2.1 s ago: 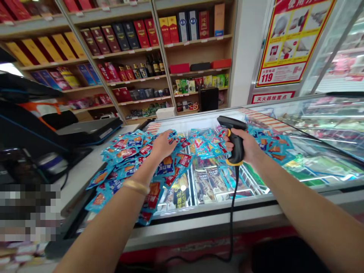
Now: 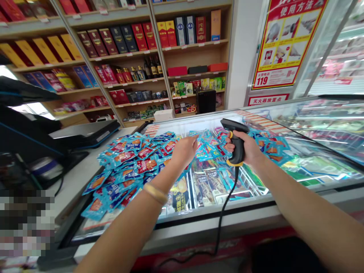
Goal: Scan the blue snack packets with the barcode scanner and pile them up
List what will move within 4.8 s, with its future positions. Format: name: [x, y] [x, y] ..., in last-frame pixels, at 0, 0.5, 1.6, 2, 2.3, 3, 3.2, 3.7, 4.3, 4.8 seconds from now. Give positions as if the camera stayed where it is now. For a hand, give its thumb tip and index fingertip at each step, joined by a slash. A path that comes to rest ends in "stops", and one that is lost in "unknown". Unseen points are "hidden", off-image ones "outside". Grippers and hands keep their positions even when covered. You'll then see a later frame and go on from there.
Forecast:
black and yellow barcode scanner: [237, 141] [264, 140] [207, 151] [207, 151] [207, 151] [207, 150] [211, 148] [268, 139] [262, 141] [202, 145]
blue snack packet: [196, 143] [230, 140] hidden hidden hidden hidden hidden hidden hidden hidden
blue snack packet: hidden hidden [165, 141] [173, 137] [174, 136] [174, 137] [175, 136] [229, 139] hidden hidden
left hand: [195, 141]/[198, 136] [237, 149]/[232, 138] [165, 141]/[169, 144] [170, 141]/[169, 147] [171, 142]/[170, 147] [171, 142]/[171, 148] [172, 141]/[173, 148] [221, 138]/[226, 135] [204, 141]/[203, 130] [175, 145]/[175, 145]
right hand: [232, 132]/[231, 136] [260, 131]/[258, 135] [201, 141]/[202, 146] [201, 142]/[201, 146] [201, 142]/[200, 146] [201, 141]/[201, 146] [206, 139]/[206, 143] [264, 130]/[262, 134] [258, 131]/[256, 136] [196, 135]/[198, 140]

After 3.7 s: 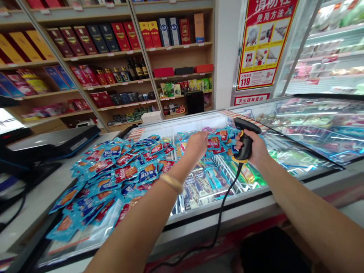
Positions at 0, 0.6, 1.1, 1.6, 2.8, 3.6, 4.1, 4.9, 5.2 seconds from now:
black and yellow barcode scanner: [246, 140] [240, 141] [184, 148] [187, 155] [187, 157] [237, 138] [226, 143] [186, 156] [184, 160]
blue snack packet: hidden hidden [159, 149] [150, 145] [154, 146] [219, 141] hidden hidden hidden
left hand: [204, 140]/[209, 137] [188, 144]/[187, 133] [160, 150]/[160, 149] [146, 147]/[143, 155] [149, 149]/[148, 157] [225, 149]/[222, 138] [178, 146]/[176, 137] [146, 149]/[150, 154] [148, 149]/[152, 152]
right hand: [241, 131]/[241, 135] [235, 132]/[235, 137] [177, 139]/[179, 144] [180, 145]/[181, 151] [179, 147]/[180, 153] [234, 128]/[234, 134] [221, 134]/[221, 138] [179, 146]/[180, 151] [174, 152]/[175, 157]

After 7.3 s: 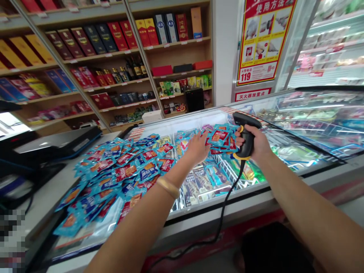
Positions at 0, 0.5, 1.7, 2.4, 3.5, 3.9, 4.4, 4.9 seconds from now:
black and yellow barcode scanner: [247, 135] [195, 145] [187, 157] [193, 150] [235, 135] [186, 146] [186, 148] [184, 154]
blue snack packet: hidden [167, 149] [150, 140] [149, 134] hidden hidden hidden hidden
blue snack packet: hidden hidden hidden hidden hidden [158, 154] [151, 142] [153, 144]
left hand: [209, 145]/[206, 132] [169, 155]/[163, 146] [142, 139]/[151, 142] [148, 133]/[154, 136] [188, 147]/[186, 135] [161, 157]/[154, 149] [148, 139]/[156, 141] [147, 139]/[155, 146]
right hand: [242, 126]/[240, 130] [188, 136]/[190, 140] [178, 149]/[179, 154] [186, 142]/[188, 146] [231, 127]/[230, 131] [180, 137]/[181, 142] [180, 140]/[181, 144] [176, 146]/[177, 151]

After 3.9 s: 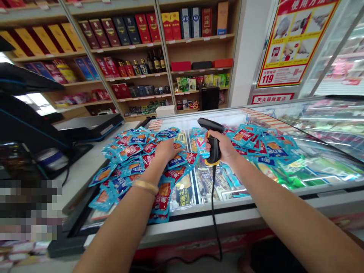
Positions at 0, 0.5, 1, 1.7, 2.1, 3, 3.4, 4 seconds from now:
black and yellow barcode scanner: [213, 140] [214, 143] [212, 148] [211, 148] [250, 135] [259, 136] [209, 141] [215, 142]
blue snack packet: [177, 146] [175, 133] [178, 135] [179, 135] hidden hidden hidden hidden
blue snack packet: [191, 159] [191, 159] [191, 159] [191, 159] [191, 159] [190, 159] [189, 159] [170, 139]
left hand: [181, 149]/[174, 141] [174, 129]/[179, 132] [173, 129]/[179, 137] [175, 128]/[179, 139] unknown
right hand: [208, 131]/[208, 136] [208, 133]/[207, 138] [205, 139]/[204, 144] [205, 139]/[205, 144] [246, 125]/[243, 130] [255, 126]/[253, 131] [203, 132]/[204, 137] [210, 134]/[209, 138]

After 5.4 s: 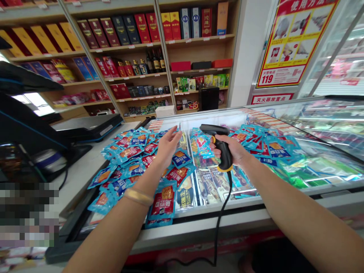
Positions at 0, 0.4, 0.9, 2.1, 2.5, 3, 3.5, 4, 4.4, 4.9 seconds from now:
black and yellow barcode scanner: [221, 146] [278, 136] [282, 135] [217, 149] [215, 153] [214, 155] [231, 142] [271, 134] [275, 133] [240, 141]
blue snack packet: [178, 133] [234, 131] hidden hidden hidden hidden hidden hidden hidden hidden
blue snack packet: [180, 159] [180, 159] [180, 159] [171, 143] [174, 143] [174, 142] [185, 136] [234, 141] hidden hidden
left hand: [182, 132]/[180, 128] [234, 136]/[229, 125] [241, 133]/[239, 127] [164, 134]/[174, 132] [176, 138]/[177, 140] [178, 138]/[179, 139] [191, 138]/[190, 130] [241, 143]/[229, 134] [240, 139]/[227, 127] [189, 160]/[182, 145]
right hand: [215, 137]/[214, 142] [274, 126]/[271, 130] [281, 123]/[278, 130] [211, 139]/[209, 144] [208, 143]/[206, 148] [206, 146]/[206, 150] [225, 133]/[224, 138] [269, 124]/[266, 128] [275, 122]/[270, 127] [236, 131]/[234, 135]

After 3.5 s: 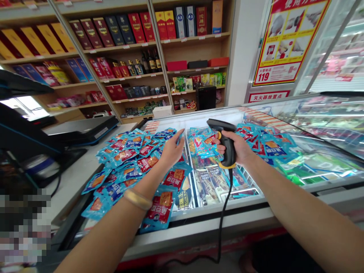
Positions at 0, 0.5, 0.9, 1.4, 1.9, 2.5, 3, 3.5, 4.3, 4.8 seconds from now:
black and yellow barcode scanner: [227, 142] [266, 133] [271, 132] [236, 141] [212, 148] [211, 153] [209, 159] [208, 159] [277, 134] [263, 143]
blue snack packet: [180, 137] [230, 140] hidden hidden hidden hidden hidden hidden hidden hidden
blue snack packet: hidden [172, 156] [172, 156] [178, 155] [176, 149] [162, 152] [164, 152] [164, 151] [218, 134] hidden
left hand: [187, 139]/[186, 131] [238, 143]/[225, 133] [236, 139]/[224, 126] [186, 161]/[179, 146] [179, 155]/[178, 137] [169, 144]/[170, 141] [171, 142]/[167, 145] [171, 142]/[168, 144] [222, 130]/[220, 129] [191, 160]/[188, 144]
right hand: [221, 133]/[220, 138] [264, 123]/[262, 127] [270, 121]/[266, 126] [232, 131]/[230, 135] [206, 139]/[205, 143] [205, 144]/[203, 150] [203, 153]/[200, 158] [202, 153]/[199, 159] [276, 123]/[271, 127] [260, 132]/[256, 137]

